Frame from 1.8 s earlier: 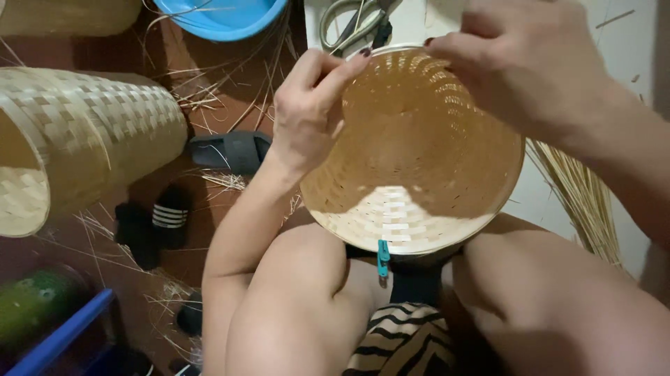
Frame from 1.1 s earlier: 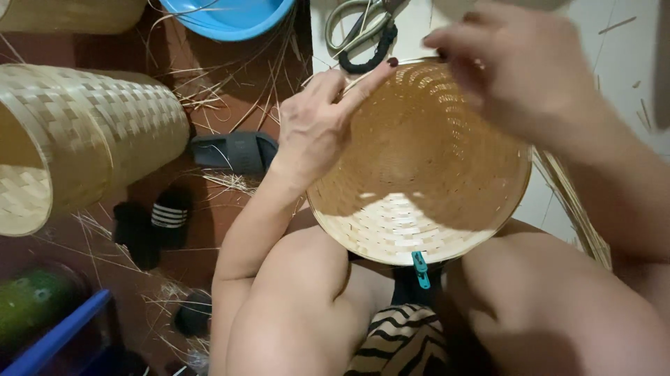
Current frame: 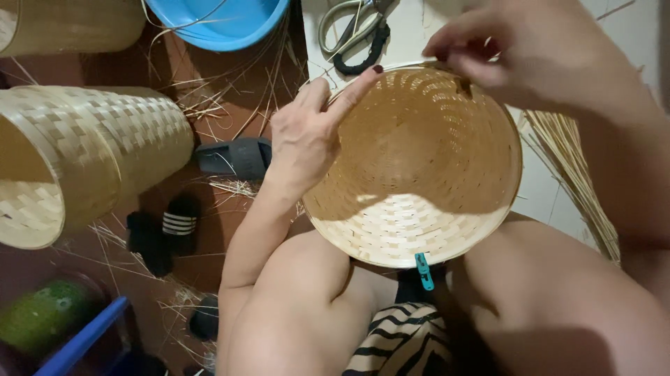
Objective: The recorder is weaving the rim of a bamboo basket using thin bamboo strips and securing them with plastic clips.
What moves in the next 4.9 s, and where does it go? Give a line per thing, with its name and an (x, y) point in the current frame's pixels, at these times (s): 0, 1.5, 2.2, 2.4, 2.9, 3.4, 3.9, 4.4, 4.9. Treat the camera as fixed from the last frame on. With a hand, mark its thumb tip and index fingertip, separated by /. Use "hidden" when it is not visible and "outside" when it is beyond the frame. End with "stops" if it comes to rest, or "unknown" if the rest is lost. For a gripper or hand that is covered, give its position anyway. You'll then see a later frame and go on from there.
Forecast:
thin bamboo strip: (403, 65) (409, 61) (410, 64) (409, 65) (408, 63) (407, 64) (386, 74) (392, 71) (394, 73)
left hand: (326, 117)/(373, 69) (317, 121)/(363, 73) (323, 119)/(365, 76) (320, 117)/(366, 78) (320, 120)/(366, 75) (318, 117)/(365, 76) (324, 121)/(362, 77) (327, 117)/(364, 76) (351, 98)/(366, 77)
right hand: (455, 67)/(436, 53) (449, 55)/(445, 54) (457, 53)/(448, 61) (456, 46)/(445, 48) (458, 29)/(454, 36) (428, 48)/(420, 40) (426, 80)/(406, 68) (435, 80)/(418, 67) (434, 83)/(424, 72)

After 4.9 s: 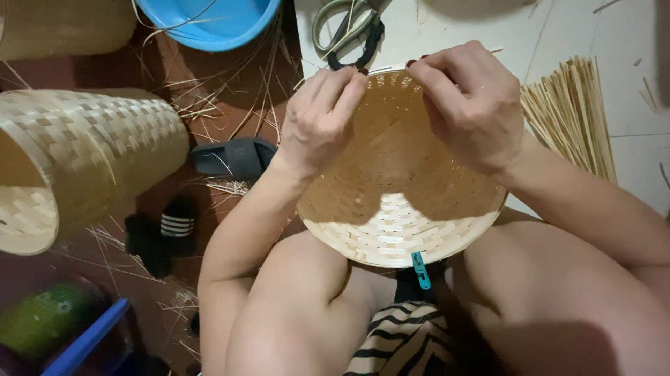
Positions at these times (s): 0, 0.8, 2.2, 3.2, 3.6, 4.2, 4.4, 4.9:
woven bamboo basket with clipped rim: (402, 167) (407, 168) (407, 167) (410, 165) (415, 166) (425, 149) (421, 120) (412, 140)
yellow plastic clip: hidden hidden (436, 71) (417, 68) (417, 68) (494, 48) (539, 38) (530, 91)
thin bamboo strip: (387, 69) (407, 69) (415, 68) (424, 65) (429, 66) hidden hidden hidden
left hand: (343, 95)/(359, 74) (348, 95)/(385, 68) (352, 94)/(404, 69) (351, 95)/(400, 65) (355, 95)/(399, 67) (289, 104)/(292, 67) (290, 122)/(295, 91) (286, 124)/(297, 97)
right hand: (428, 79)/(417, 68) (435, 81)/(436, 78) (449, 79)/(447, 68) (438, 101)/(463, 32) (448, 92)/(455, 46) (504, 70)/(499, 17) (540, 74)/(547, 6) (515, 104)/(525, 50)

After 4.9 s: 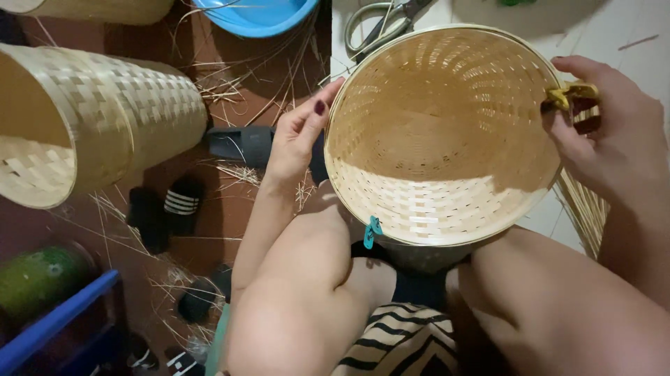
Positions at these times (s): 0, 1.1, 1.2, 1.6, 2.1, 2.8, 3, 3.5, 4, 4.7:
woven bamboo basket with clipped rim: (444, 136) (468, 124) (468, 123) (469, 121) (460, 122) (450, 124) (448, 123) (439, 120) (419, 95) (410, 88)
yellow plastic clip: (567, 97) (577, 68) (578, 67) (597, 76) (585, 95) (575, 98) (573, 96) (560, 85) hidden hidden
left hand: (324, 107)/(337, 85) (341, 143)/(335, 87) (342, 146)/(338, 86) (353, 164)/(362, 102) (341, 163)/(348, 119) (338, 138)/(339, 126) (337, 138)/(333, 105) (328, 121)/(328, 89) (296, 82)/(299, 53) (291, 67)/(305, 41)
right hand: (548, 112)/(563, 62) (575, 100)/(563, 93) (578, 101)/(564, 94) (581, 107)/(573, 96) (567, 120)/(565, 97) (556, 126)/(551, 94) (554, 125)/(553, 93) (548, 125)/(546, 84) (547, 111)/(562, 48) (480, 160)/(487, 151)

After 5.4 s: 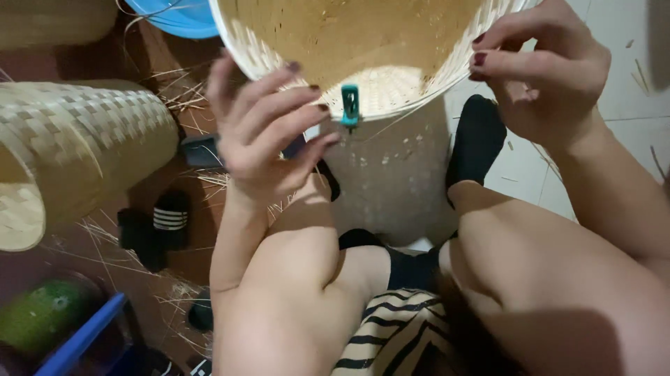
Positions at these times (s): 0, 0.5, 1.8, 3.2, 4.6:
woven bamboo basket with clipped rim: (361, 52) (375, 67) (370, 64) (369, 69) (371, 51)
left hand: (337, 127)/(326, 111) (328, 130)/(327, 121) (317, 157)/(319, 133) (302, 131)/(304, 116) (310, 135)/(305, 126)
right hand: (478, 67)/(478, 68) (474, 66)/(455, 80) (413, 125)/(417, 110) (422, 100)/(416, 93) (435, 107)/(443, 88)

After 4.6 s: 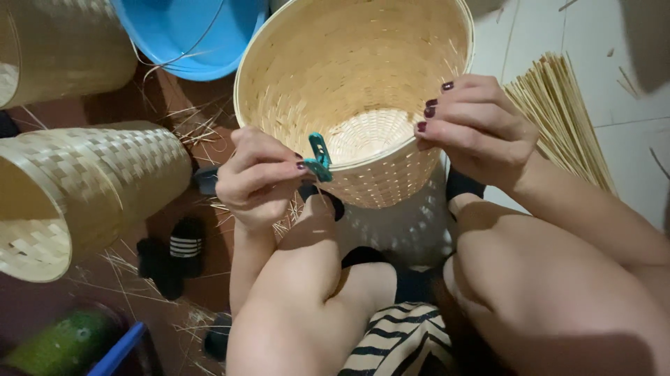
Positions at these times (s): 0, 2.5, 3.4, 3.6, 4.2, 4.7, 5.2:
woven bamboo basket with clipped rim: (354, 96) outside hidden hidden (57, 328) (81, 291) (81, 291)
woven bamboo basket: (82, 193) (82, 193) (82, 193) (82, 193) (82, 193) (82, 193) outside
left hand: (304, 171)/(298, 166) (42, 285)/(28, 302) unknown
right hand: (416, 142)/(421, 126) (470, 113)/(463, 94) (409, 146)/(394, 131) (427, 137)/(416, 121) (435, 137)/(424, 121) (421, 145)/(408, 130) (406, 148)/(400, 134)

